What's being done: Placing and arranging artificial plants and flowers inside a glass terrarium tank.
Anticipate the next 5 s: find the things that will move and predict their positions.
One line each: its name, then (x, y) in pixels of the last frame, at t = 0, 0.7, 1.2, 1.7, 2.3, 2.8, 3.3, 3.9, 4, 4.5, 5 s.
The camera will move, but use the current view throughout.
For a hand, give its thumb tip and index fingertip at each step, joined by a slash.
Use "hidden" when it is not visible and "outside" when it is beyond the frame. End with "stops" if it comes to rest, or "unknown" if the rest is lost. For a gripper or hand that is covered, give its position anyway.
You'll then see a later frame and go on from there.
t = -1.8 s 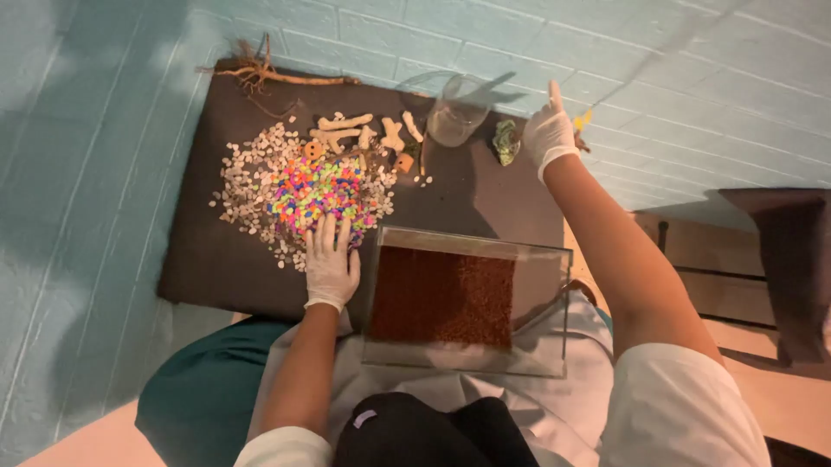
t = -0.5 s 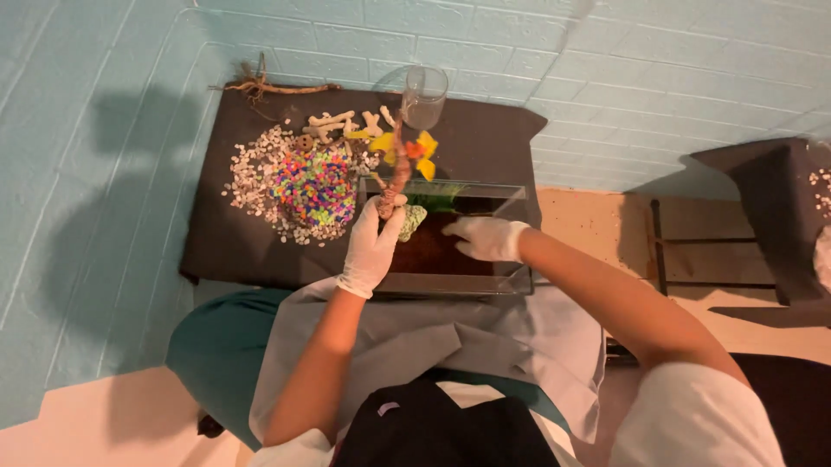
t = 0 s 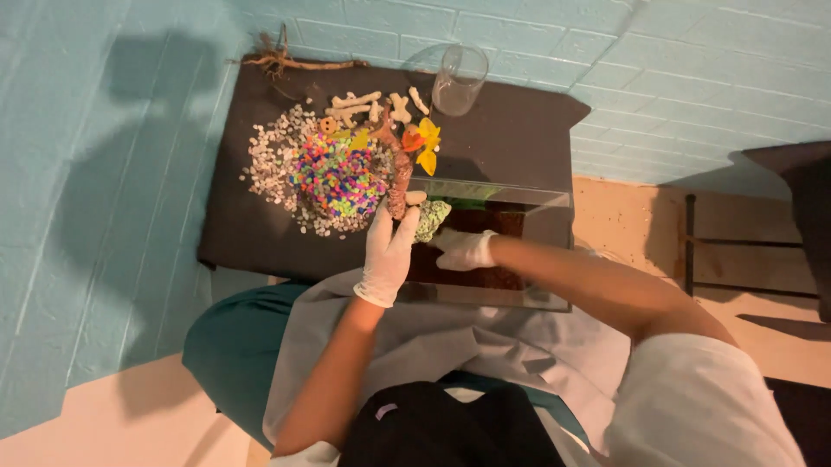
artificial tree with yellow and orange leaves and green rock base: (401, 176) (404, 177) (406, 174) (407, 173) (409, 172) (409, 171) (408, 170) (402, 174) (393, 176) (385, 184) (384, 200)
left hand: (413, 208)/(417, 192) (410, 209)/(412, 192) (412, 207)/(413, 192) (411, 206)/(413, 189) (412, 206)/(416, 191) (414, 205)/(417, 193) (415, 206)/(415, 193) (415, 211)/(420, 200) (417, 210)/(422, 197) (424, 221)/(433, 211) (426, 231)/(421, 215)
right hand: (430, 264)/(428, 239) (457, 236)/(460, 224) (447, 263)/(440, 253) (445, 253)/(427, 251) (495, 263)/(499, 265) (470, 256)/(452, 249) (436, 229)/(437, 228) (457, 256)/(453, 257) (476, 264)/(476, 258) (497, 254)/(502, 256) (489, 253)/(500, 268)

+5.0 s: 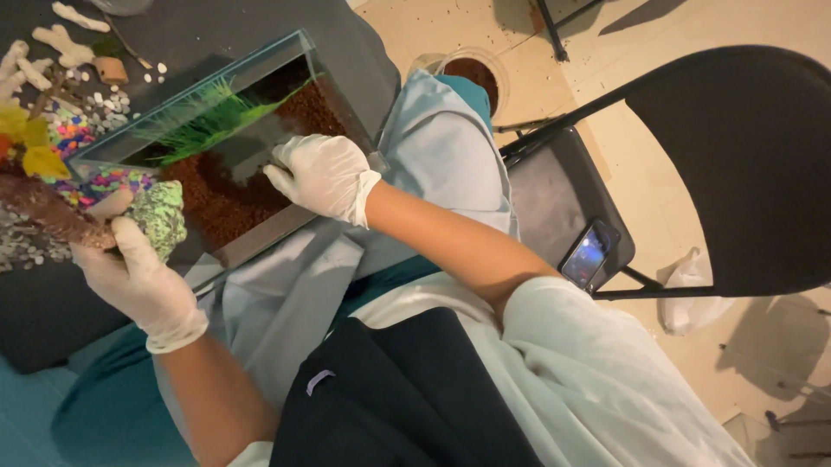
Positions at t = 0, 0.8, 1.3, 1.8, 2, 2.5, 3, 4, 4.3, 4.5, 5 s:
artificial tree with yellow and orange leaves and green rock base: (68, 208) (51, 201) (52, 208) (47, 206) (51, 202) (53, 203) (45, 203) (30, 213) (30, 212) (39, 207) (60, 196)
left hand: (116, 222)/(114, 198) (111, 227)/(88, 213) (114, 233)/(91, 217) (109, 232)/(86, 215) (114, 231)/(89, 214) (115, 230)/(99, 217) (111, 231)/(95, 215) (99, 237)/(82, 220) (101, 238)/(91, 221) (106, 234)/(94, 218) (123, 228)/(110, 216)
right hand: (270, 168)/(299, 173) (262, 152)/(261, 149) (234, 201)/(242, 197) (273, 162)/(282, 156) (304, 175)/(308, 166) (311, 131)/(295, 131) (307, 139)/(305, 138) (263, 208)/(262, 209) (226, 178)/(244, 175) (287, 188)/(261, 192) (325, 182)/(323, 188)

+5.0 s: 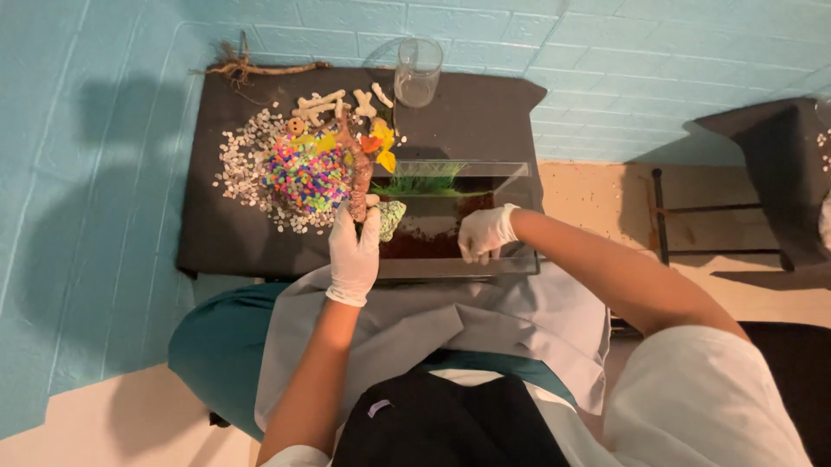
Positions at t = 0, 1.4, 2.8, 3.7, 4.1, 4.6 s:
artificial tree with yellow and orange leaves and green rock base: (362, 175) (438, 207) (427, 194) (439, 208) (431, 205) (434, 202)
left hand: (374, 210)/(372, 200) (374, 219)/(375, 198) (406, 228)/(394, 218) (438, 208)/(439, 188) (432, 205)/(420, 184) (423, 204)/(410, 184)
right hand: (474, 259)/(468, 263) (454, 216)/(442, 190) (432, 216)/(445, 208) (451, 222)/(452, 193) (440, 209)/(445, 204) (450, 205)/(451, 192)

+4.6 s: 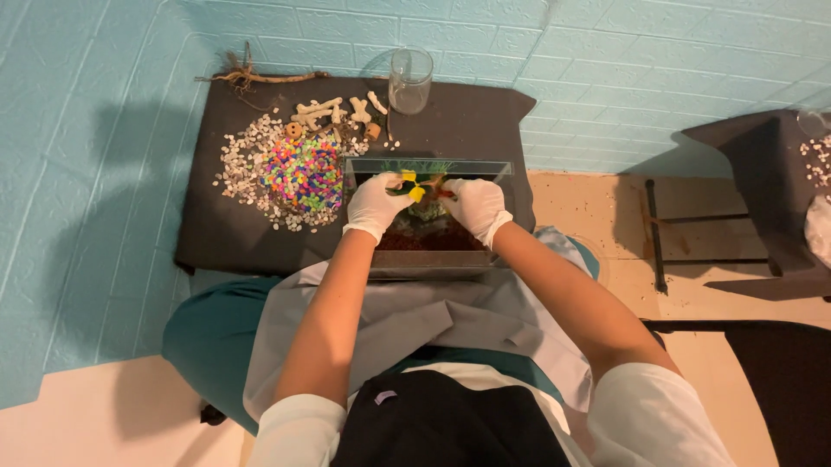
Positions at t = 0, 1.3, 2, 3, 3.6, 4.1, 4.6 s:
left hand: (415, 196)/(403, 178) (431, 207)/(429, 193) (414, 189)/(409, 186) (407, 180)/(412, 162) (388, 184)/(394, 171) (274, 205)/(266, 188) (275, 221)/(244, 209)
right hand: (442, 201)/(445, 189) (439, 215)/(438, 202) (442, 210)/(444, 202) (434, 212)/(423, 177) (462, 185)/(453, 173) unknown

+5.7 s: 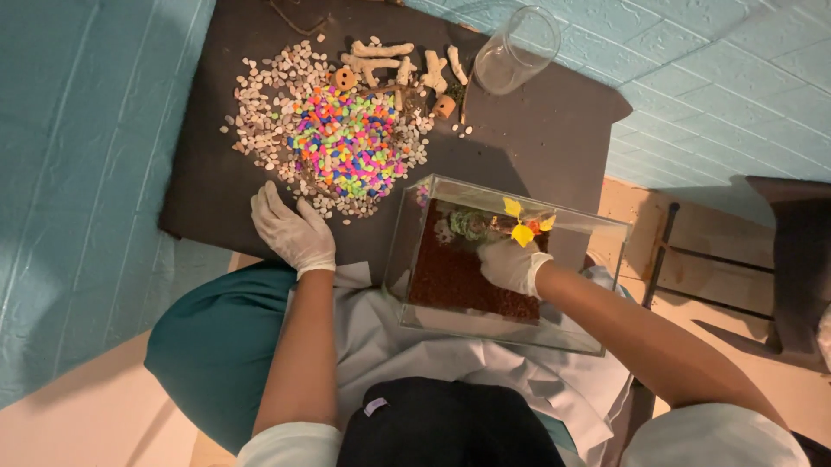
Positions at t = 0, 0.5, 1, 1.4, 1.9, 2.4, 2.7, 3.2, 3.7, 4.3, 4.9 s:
artificial tree with yellow and orange leaves and green rock base: (500, 226) (500, 226) (500, 226) (500, 226) (500, 226) (514, 217) (515, 217) (513, 216) (515, 219) stops
left hand: (302, 200)/(269, 184) (301, 200)/(271, 182) (301, 199)/(272, 182) (304, 199)/(275, 181) (306, 199)/(279, 181) (307, 199)/(286, 181) stops
right hand: (490, 270)/(490, 264) (470, 249)/(468, 231) (475, 259)/(476, 247) (491, 269)/(485, 259) (498, 284)/(502, 256) (499, 227)/(521, 213) (500, 225)/(523, 214) (507, 224)/(532, 212) (492, 228)/(513, 215) (489, 243)/(483, 232) (507, 302)/(515, 305)

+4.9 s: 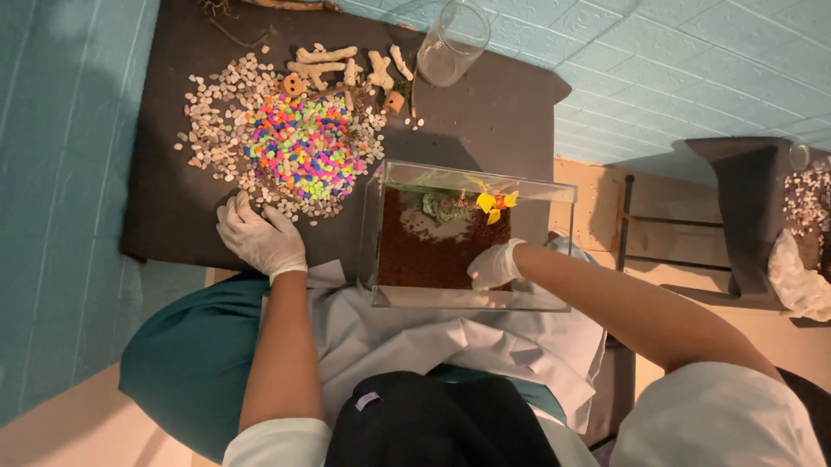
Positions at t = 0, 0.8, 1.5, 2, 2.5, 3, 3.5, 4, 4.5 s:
right hand: (476, 283)/(485, 286) (482, 273)/(472, 274) (456, 287)/(465, 285) (414, 259)/(406, 260) (398, 263)/(381, 264) (382, 253)/(366, 213) (474, 259)/(449, 240) (472, 257)/(481, 260) (495, 247)/(492, 236)

